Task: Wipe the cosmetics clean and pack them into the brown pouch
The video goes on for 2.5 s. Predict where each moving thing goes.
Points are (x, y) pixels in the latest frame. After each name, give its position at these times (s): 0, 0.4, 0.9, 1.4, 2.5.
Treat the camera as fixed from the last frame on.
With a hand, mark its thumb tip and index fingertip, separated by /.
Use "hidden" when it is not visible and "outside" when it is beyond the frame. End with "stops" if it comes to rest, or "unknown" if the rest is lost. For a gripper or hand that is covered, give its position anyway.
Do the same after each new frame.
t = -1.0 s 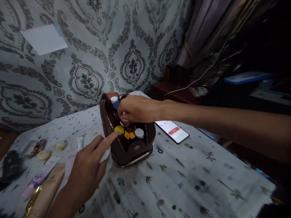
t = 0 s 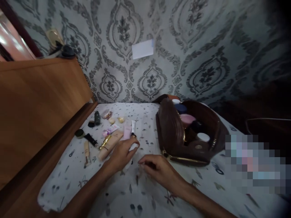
white wipe: (133, 146) (117, 136) (102, 128) (90, 122) (127, 156)
small black jar: (91, 124) (91, 124) (92, 124) (97, 123) (137, 159)
left hand: (137, 147)/(141, 147) (109, 131)/(112, 128) (95, 121)/(94, 119) (97, 121)/(97, 120) (131, 140)/(137, 142)
right hand: (142, 165)/(138, 167) (126, 154)/(125, 156) (127, 156)/(127, 156) (127, 157)/(126, 155) (128, 166)/(128, 150)

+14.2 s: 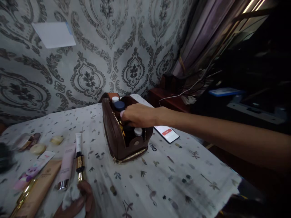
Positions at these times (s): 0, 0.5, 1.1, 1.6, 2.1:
white wipe: (72, 197) (72, 210) outside outside hidden
left hand: (85, 197)/(86, 193) (84, 195)/(85, 192) (57, 203)/(67, 192) outside/(19, 194) outside
right hand: (128, 123)/(125, 124) (127, 121)/(125, 123) (75, 188)/(92, 189) (51, 210)/(76, 210) (56, 215)/(75, 217)

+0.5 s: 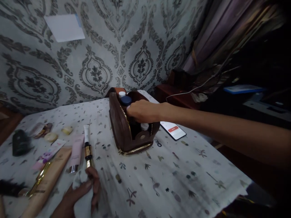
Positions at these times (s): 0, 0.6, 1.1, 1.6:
white wipe: (82, 191) (63, 201) (27, 195) hidden
left hand: (93, 180)/(94, 178) (71, 182)/(79, 175) (24, 179)/(38, 173) outside
right hand: (134, 116)/(132, 117) (87, 171)/(101, 174) (66, 188)/(86, 191) (69, 193)/(85, 198)

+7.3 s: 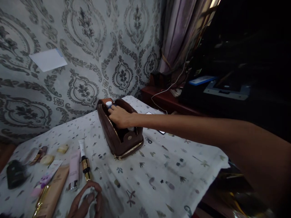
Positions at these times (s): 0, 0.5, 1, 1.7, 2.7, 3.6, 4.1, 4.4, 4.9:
white wipe: hidden hidden (85, 201) (72, 200) hidden (93, 185) (79, 191) (73, 192) (86, 194)
small pale yellow jar: (63, 149) (63, 149) (63, 149) (63, 149) hidden hidden hidden (96, 167) (99, 160)
right hand: (114, 123)/(113, 121) (115, 123)/(113, 120) (112, 107)/(117, 111) (73, 181)/(89, 187) (75, 189)/(89, 200) (88, 172)/(88, 171) (83, 187)/(80, 178) (82, 186)/(82, 175) (81, 182)/(88, 172)

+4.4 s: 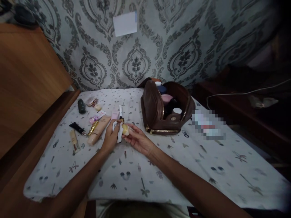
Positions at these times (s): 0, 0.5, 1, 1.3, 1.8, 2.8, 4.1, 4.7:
white wipe: (118, 131) (127, 136) (120, 137) (119, 136) (125, 139) (126, 137) (128, 144) (129, 145)
small pale yellow jar: (126, 130) (129, 126) (129, 130) (128, 133) (120, 130) (121, 128) (167, 101) hidden
left hand: (119, 123)/(122, 123) (124, 129)/(126, 121) (121, 125)/(121, 128) (119, 122)/(122, 127) (126, 129)/(124, 129) (129, 133)/(124, 123) (129, 137)/(131, 134) (131, 139)/(135, 136)
right hand: (129, 130)/(126, 125) (128, 127)/(130, 126) (119, 145)/(122, 135) (123, 138)/(127, 132) (129, 130)/(127, 131) (130, 132)/(125, 125) (172, 103)/(169, 99) (169, 103)/(169, 100)

